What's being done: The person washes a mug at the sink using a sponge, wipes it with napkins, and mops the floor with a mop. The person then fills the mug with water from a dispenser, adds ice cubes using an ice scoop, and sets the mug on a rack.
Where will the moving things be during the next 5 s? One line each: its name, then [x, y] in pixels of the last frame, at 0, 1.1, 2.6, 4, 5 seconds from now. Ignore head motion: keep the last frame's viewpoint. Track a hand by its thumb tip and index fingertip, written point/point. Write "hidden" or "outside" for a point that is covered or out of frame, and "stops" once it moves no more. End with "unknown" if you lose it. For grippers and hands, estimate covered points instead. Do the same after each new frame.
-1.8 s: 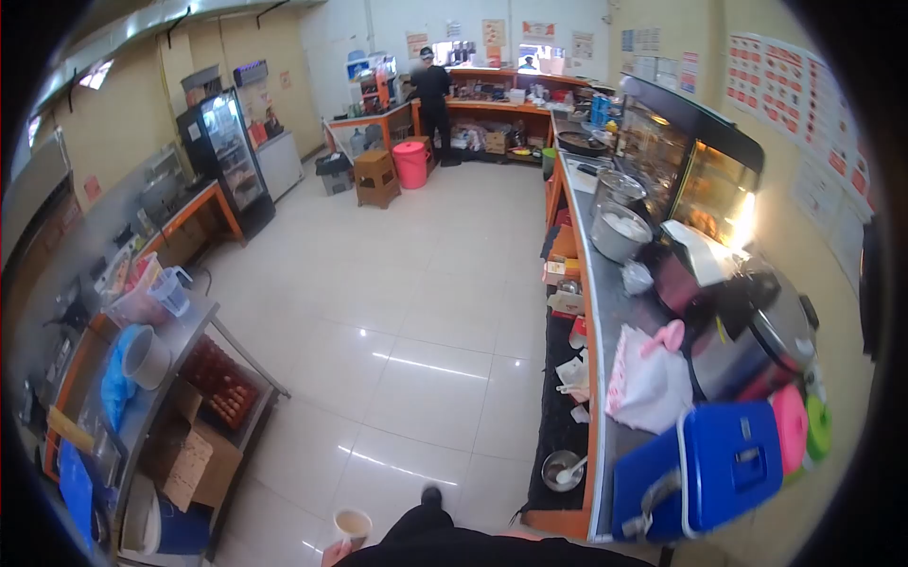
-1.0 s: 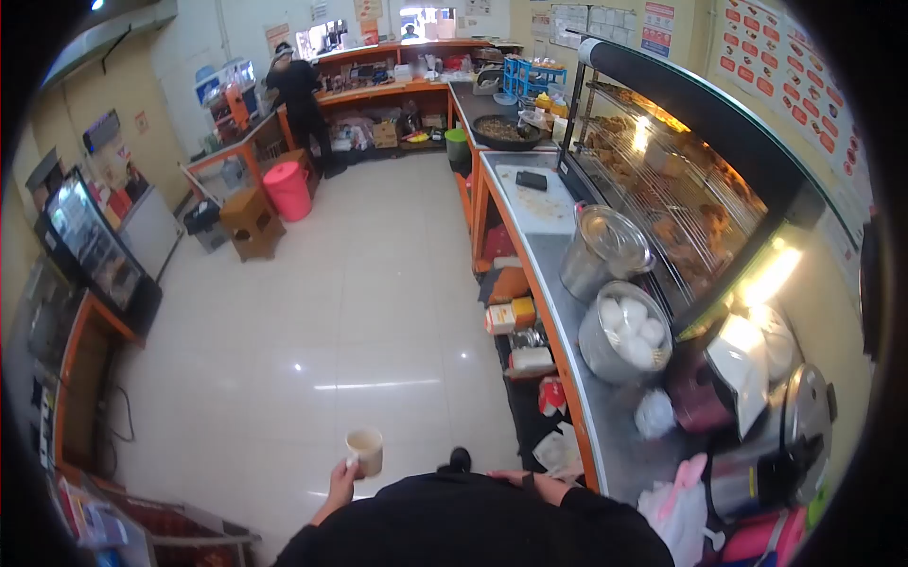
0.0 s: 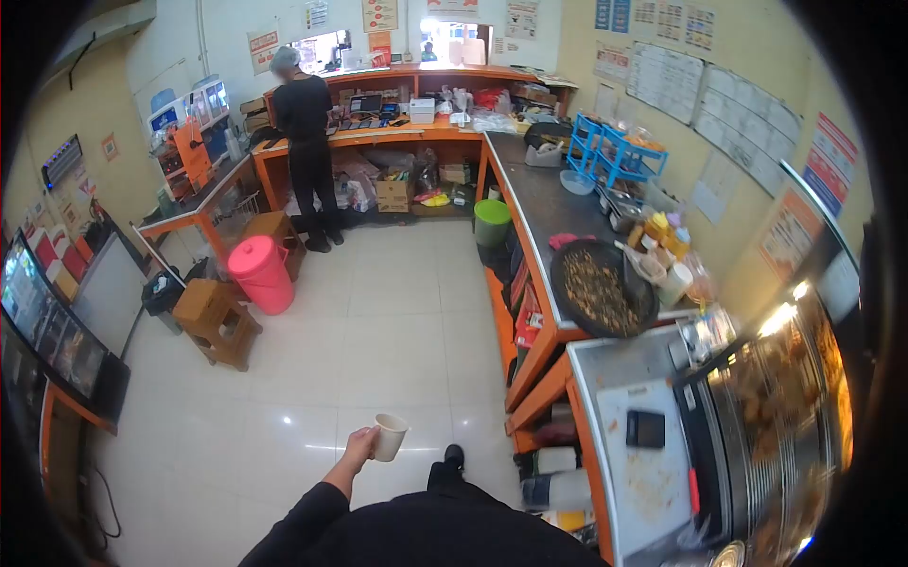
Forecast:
cream mug: [387, 437] [395, 186] [373, 127] [346, 114] [347, 110]
left hand: [375, 428]/[378, 440] [388, 183]/[387, 189] [367, 126]/[370, 128] [340, 113]/[342, 116] [342, 109]/[344, 112]
right hand: [525, 526]/[525, 531] [469, 257]/[473, 267] [374, 63]/[372, 61] [373, 60]/[375, 59] [375, 50]/[378, 50]

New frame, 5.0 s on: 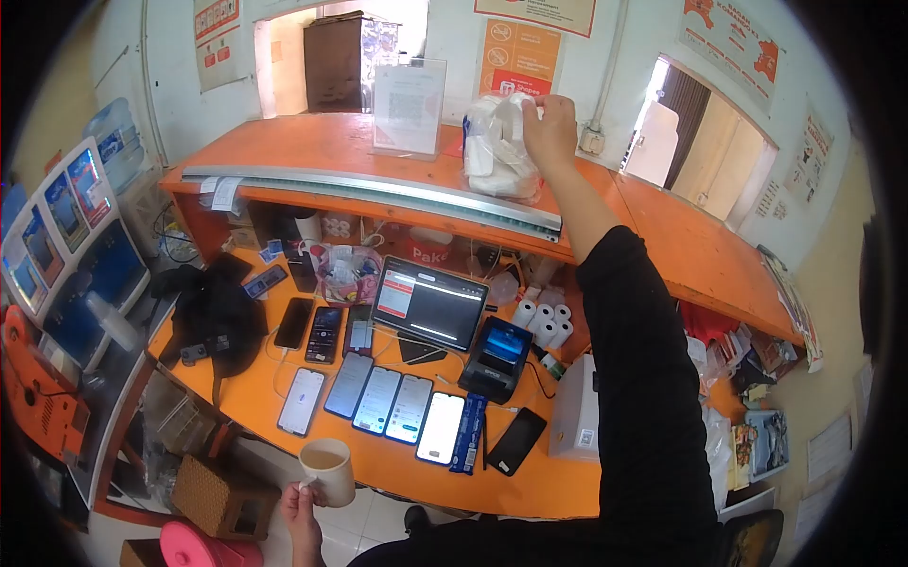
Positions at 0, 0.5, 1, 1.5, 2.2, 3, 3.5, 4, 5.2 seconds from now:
cream mug: [328, 472] [326, 462] [377, 447] [467, 432] [487, 438] [570, 535] [624, 532] [648, 537] [668, 533]
white paper napkin: [526, 113] [570, 81] [608, 450] [554, 542] [637, 516] hidden hidden [656, 531] hidden
left hand: [304, 487]/[312, 495] [294, 478]/[303, 487] [340, 459]/[341, 464] [438, 434]/[432, 440] [452, 440]/[451, 439] [594, 520]/[584, 515] [648, 505]/[631, 508] [661, 510]/[652, 513] [674, 504]/[664, 516]
right hand: [529, 99]/[538, 103] [616, 104]/[610, 105] [655, 426]/[643, 436] [569, 529]/[558, 529] [665, 505]/[653, 499] [534, 538]/[528, 521] [607, 550]/[594, 539] [641, 540]/[623, 534] [648, 540]/[641, 539]

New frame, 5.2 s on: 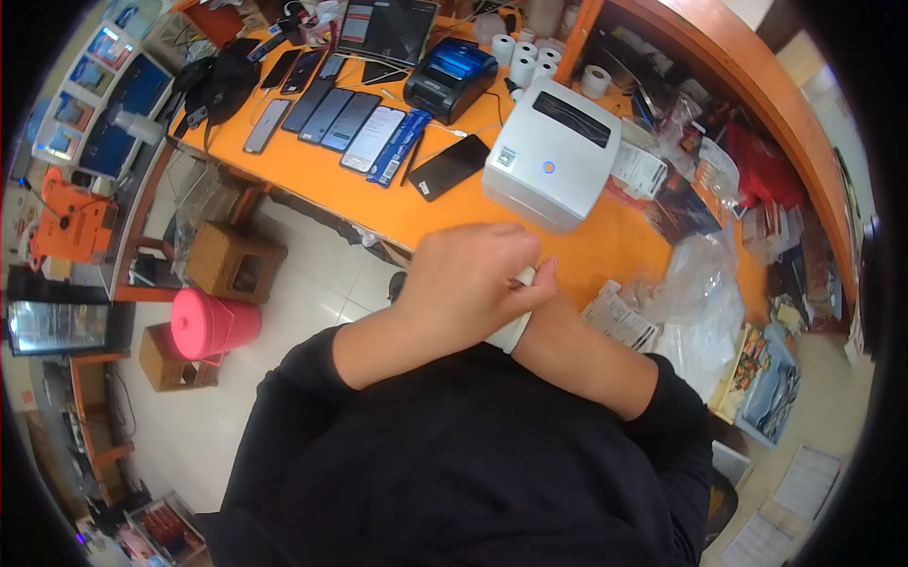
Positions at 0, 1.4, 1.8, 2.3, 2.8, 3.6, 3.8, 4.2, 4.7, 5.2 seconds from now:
cream mug: [511, 320] [430, 310] [518, 344] [565, 304] [514, 283] [177, 418] [182, 443] [158, 443] [169, 483] [125, 446]
white paper napkin: hidden [664, 245] [582, 276] [523, 244] [408, 237] [207, 398] [157, 401] [129, 375] [120, 436] [107, 391]
left hand: [540, 262]/[511, 273] [237, 215]/[303, 258] [452, 190]/[444, 258] [516, 284]/[482, 303] [493, 341]/[448, 343] [183, 417]/[183, 434] [173, 448]/[182, 454] [154, 449]/[162, 455] [169, 495]/[172, 497] [123, 447]/[127, 451]
right hand: [490, 321]/[473, 306] [685, 265]/[670, 200] [616, 315]/[573, 279] [561, 241]/[521, 255] [459, 224]/[432, 235] [201, 383]/[203, 405] [146, 384]/[152, 400] [123, 372]/[126, 375] [117, 436]/[120, 438] [106, 390]/[108, 388]

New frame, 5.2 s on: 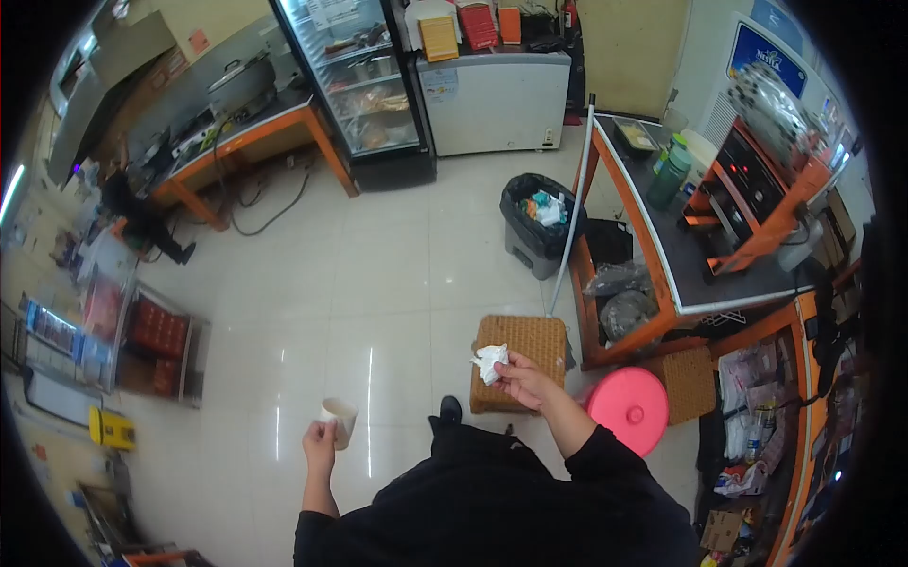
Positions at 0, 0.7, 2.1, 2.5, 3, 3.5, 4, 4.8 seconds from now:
cream mug: [338, 422] hidden [561, 68] [618, 57] [681, 68] [751, 125] [768, 143] [770, 147]
white paper napkin: [491, 363] [410, 191] hidden hidden hidden hidden hidden hidden
left hand: [331, 421]/[332, 434] [303, 297]/[293, 306] [530, 62]/[531, 63] [549, 77]/[546, 80] [609, 85]/[603, 90] [648, 96]/[646, 97] [674, 108]/[672, 110] [687, 109]/[686, 111]
right hand: [498, 366]/[490, 355] [408, 192]/[415, 192] [549, 68]/[546, 70] [615, 58]/[610, 59] [678, 69]/[675, 69] [749, 126]/[745, 125] [762, 142]/[761, 142] [764, 146]/[763, 145]

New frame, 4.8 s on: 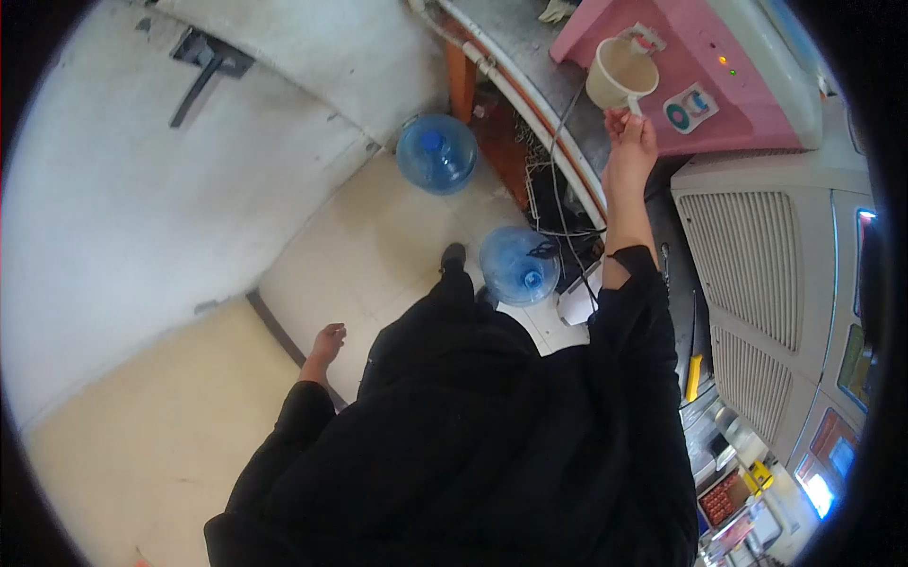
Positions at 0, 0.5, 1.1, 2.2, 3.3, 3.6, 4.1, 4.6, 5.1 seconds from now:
cream mug: [621, 75] [623, 93] [611, 84] [614, 86] [614, 84] [613, 82] [612, 77] [620, 82] [620, 135]
left hand: [345, 330]/[344, 326] [385, 415]/[383, 410] [386, 420]/[387, 416] [402, 448]/[403, 443] [440, 462]/[437, 456] [451, 457]/[449, 452] [453, 462]/[450, 458] [448, 472]/[447, 466] [444, 471]/[440, 466]
right hand: [635, 115]/[625, 118] [638, 120]/[629, 119] [634, 116]/[628, 119] [638, 112]/[631, 111] [637, 109]/[626, 111] [638, 105]/[628, 108] [631, 101]/[625, 105] [637, 110]/[626, 116] [636, 165]/[627, 175]

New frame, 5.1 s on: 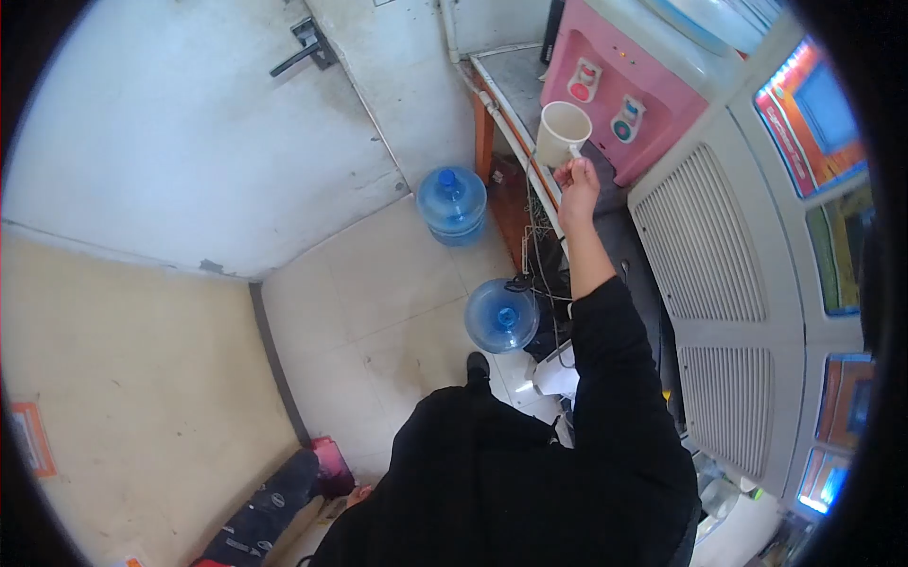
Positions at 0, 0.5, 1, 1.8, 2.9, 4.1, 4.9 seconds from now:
cream mug: [563, 135] [640, 474] [757, 539] [781, 490] [765, 487] [769, 464] [738, 539]
left hand: [369, 488]/[367, 483] [354, 454]/[354, 450] [378, 485]/[379, 480] [468, 544]/[467, 541] [457, 489]/[454, 486] [470, 483]/[470, 484] [663, 554]/[671, 544]
right hand: [579, 159]/[572, 168] [664, 499]/[655, 500] outside/[749, 566] [788, 508]/[786, 505] [783, 492]/[774, 489] [767, 485]/[768, 487] [716, 555]/[713, 551]

